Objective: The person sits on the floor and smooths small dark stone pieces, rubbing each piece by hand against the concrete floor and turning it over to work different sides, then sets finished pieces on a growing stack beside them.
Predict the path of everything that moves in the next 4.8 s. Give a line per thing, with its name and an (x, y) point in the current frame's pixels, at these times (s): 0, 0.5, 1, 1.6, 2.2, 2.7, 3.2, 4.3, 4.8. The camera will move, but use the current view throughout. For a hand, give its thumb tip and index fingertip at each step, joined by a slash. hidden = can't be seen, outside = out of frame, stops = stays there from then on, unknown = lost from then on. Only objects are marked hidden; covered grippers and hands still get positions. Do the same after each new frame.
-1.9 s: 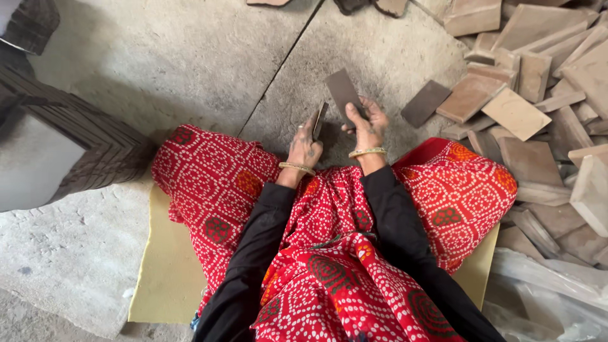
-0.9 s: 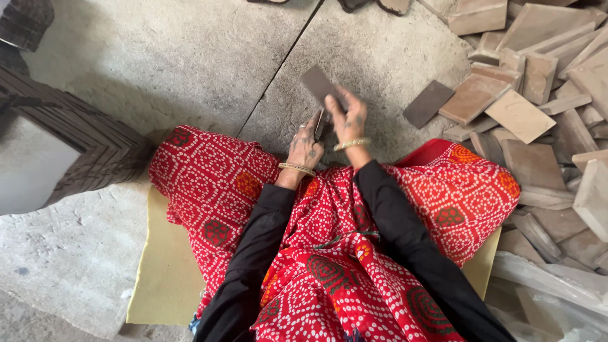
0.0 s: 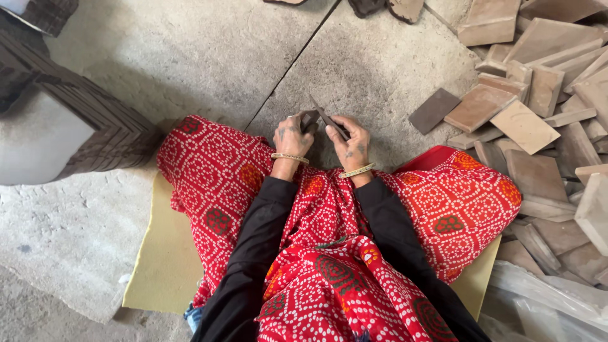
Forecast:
dark arch-shaped stone tile: (309, 121) (322, 125) (321, 127) (320, 127) (315, 107) (319, 107) (323, 111) (322, 117) (322, 117)
small dark rectangular rubbing piece: (327, 118) (329, 108) (325, 105) (319, 103) (362, 106) (339, 117) (331, 126) (333, 114) (328, 106)
left hand: (312, 127)/(307, 112) (323, 128)/(327, 117) (320, 129)/(323, 113) (316, 132)/(320, 113) (312, 118)/(300, 119) (311, 136)/(298, 97) (314, 145)/(301, 93) (314, 152)/(303, 98) (313, 154)/(304, 100)
right hand: (330, 126)/(333, 119) (347, 125)/(336, 105) (342, 126)/(333, 103) (342, 130)/(330, 102) (363, 115)/(366, 100) (341, 126)/(344, 111) (334, 154)/(337, 125) (334, 135)/(337, 110) (329, 127)/(327, 99)

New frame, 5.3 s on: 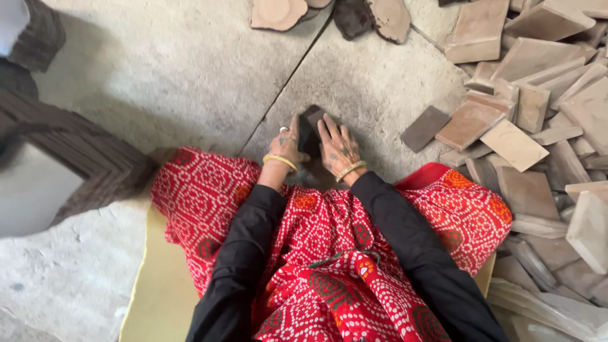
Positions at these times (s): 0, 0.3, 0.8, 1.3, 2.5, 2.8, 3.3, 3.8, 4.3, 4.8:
dark arch-shaped stone tile: (313, 130) (318, 127) (318, 127) (321, 128) (321, 144) (326, 139) (312, 128) (315, 132) (313, 133) (306, 130)
small dark rectangular rubbing piece: (321, 125) (321, 136) (318, 147) (307, 129) (332, 121) (339, 121) (326, 135) (327, 130) (326, 127) (306, 114)
left hand: (307, 161)/(293, 111) (273, 145)/(261, 125) (278, 131)/(272, 117) (299, 162)/(295, 153) (309, 165)/(297, 157) (329, 174)/(310, 124) (318, 162)/(286, 113) (322, 167)/(291, 120) (321, 169)/(289, 120) (306, 165)/(287, 117)
right hand: (324, 146)/(323, 122) (320, 157)/(314, 133) (322, 174)/(313, 147) (310, 153)/(301, 128) (333, 144)/(328, 120) (342, 127)/(343, 112) (336, 157)/(327, 134) (333, 149)/(323, 128) (339, 148)/(324, 124) (320, 135)/(304, 112)

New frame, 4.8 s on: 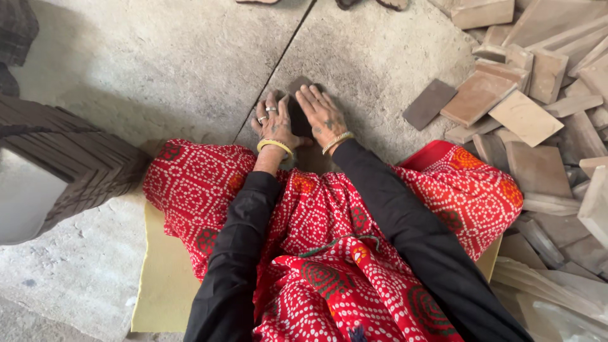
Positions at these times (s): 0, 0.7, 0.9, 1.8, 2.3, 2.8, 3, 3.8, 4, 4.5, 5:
dark arch-shaped stone tile: (304, 110) (312, 110) (311, 112) (310, 108) (312, 102) (314, 102) (314, 102) (314, 102) (319, 103) (317, 108) (315, 110)
small dark rectangular rubbing piece: (304, 93) (331, 100) (326, 94) (319, 85) (300, 100) (301, 105) (302, 107) (329, 108) (322, 118) (331, 107) (328, 91)
left hand: (307, 147)/(284, 97) (321, 147)/(287, 98) (316, 148)/(287, 100) (321, 144)/(286, 94) (298, 139)/(281, 89) (217, 92)/(211, 87) (214, 87)/(208, 82) (263, 94)/(265, 87) (297, 128)/(288, 118) (303, 139)/(295, 126) (301, 143)/(294, 129)
right hand: (320, 114)/(302, 91) (336, 124)/(327, 96) (330, 122)/(321, 91) (333, 119)/(315, 90) (309, 108)/(293, 86) (309, 119)/(293, 100) (320, 121)/(298, 101) (347, 130)/(325, 111) (342, 136)/(318, 114) (342, 138)/(329, 105) (340, 124)/(326, 94)

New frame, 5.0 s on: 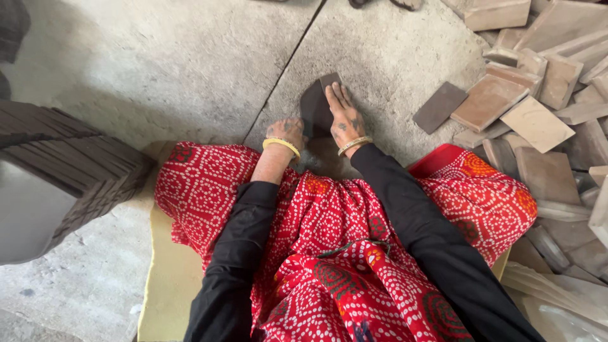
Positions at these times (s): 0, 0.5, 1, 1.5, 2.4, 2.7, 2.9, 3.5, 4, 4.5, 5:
dark arch-shaped stone tile: (318, 108) (321, 106) (322, 105) (315, 111) (325, 103) (322, 111) (322, 110) (322, 110) (331, 101) stops
small dark rectangular rubbing piece: (333, 89) (311, 98) (306, 104) (311, 92) (305, 107) (323, 83) (322, 83) (313, 82) (311, 96) (343, 102) (319, 117)
left hand: (303, 142)/(296, 128) (302, 142)/(296, 128) (306, 138)/(300, 132) (307, 140)/(299, 132) (315, 142)/(308, 132) (320, 141)/(309, 135) (319, 141)/(309, 133) (321, 138)/(301, 133) (313, 139)/(305, 128) (322, 135)/(308, 127) (308, 143)/(293, 127)
right hand: (343, 123)/(330, 93) (322, 116)/(307, 93) (321, 119)/(302, 101) (322, 115)/(306, 93) (326, 122)/(304, 108) (334, 101)/(318, 80) (335, 111)/(318, 85) (331, 101)/(313, 80) (323, 113)/(307, 91) (346, 126)/(341, 96) (343, 133)/(317, 117)

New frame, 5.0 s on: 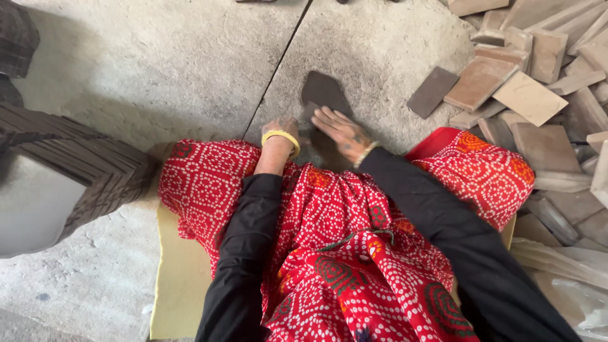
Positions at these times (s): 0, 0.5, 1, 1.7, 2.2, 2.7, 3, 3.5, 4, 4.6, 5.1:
dark arch-shaped stone tile: (324, 97) (324, 97) (324, 97) (316, 85) (304, 98) (315, 105) (312, 117) (305, 107) (314, 111) (307, 115) (315, 121)
small dark rectangular rubbing piece: (316, 115) (342, 107) (353, 106) (345, 89) (354, 89) (341, 90) (320, 106) (288, 118) (295, 95) (297, 111) (291, 92)
left hand: (309, 142)/(293, 128) (289, 127)/(279, 124) (287, 123)/(283, 121) (330, 100)/(289, 66) (286, 97)/(274, 89) (301, 108)/(299, 82) (273, 95)/(303, 75) (259, 100)/(296, 90) (272, 105)/(300, 88) (269, 102)/(292, 74) (283, 104)/(307, 82)
right hand: (342, 129)/(315, 115) (362, 129)/(345, 109) (369, 128)/(365, 103) (354, 94)/(351, 82) (361, 92)/(363, 79) (355, 107)/(351, 88) (337, 126)/(320, 111) (298, 154)/(292, 111) (296, 147)/(297, 99) (303, 151)/(304, 102) (298, 134)/(298, 90)

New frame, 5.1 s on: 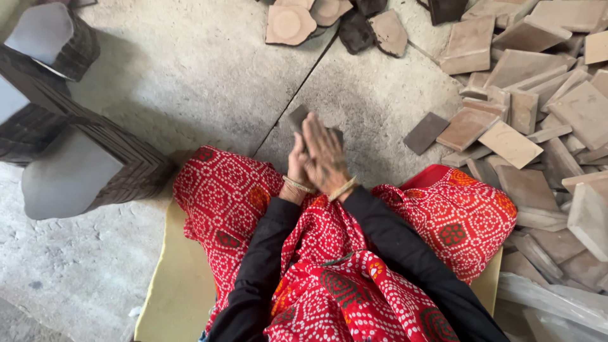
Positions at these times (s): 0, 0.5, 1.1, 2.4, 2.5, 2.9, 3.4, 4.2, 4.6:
dark arch-shaped stone tile: (321, 147) (320, 158) (328, 155) (308, 129) (310, 130) (310, 130) (308, 127) (346, 141) (344, 144)
small dark rectangular rubbing piece: (302, 122) (333, 116) (357, 143) (342, 145) (342, 145) (342, 146) (342, 146) (349, 165) (348, 166)
left hand: (293, 133)/(316, 116) (294, 133)/(318, 116) (287, 124)/(316, 132) (296, 128)/(309, 128) (297, 130)/(309, 129) (297, 132)/(307, 131) (296, 135)/(304, 130) (340, 161)/(338, 141) (341, 167)/(334, 140)
right hand: (304, 159)/(308, 121) (345, 126)/(336, 117) (367, 129)/(352, 126) (338, 160)/(331, 159) (336, 161)/(331, 160) (339, 156)/(339, 151) (338, 159)/(337, 155) (348, 158)/(346, 146) (347, 159)/(344, 149)

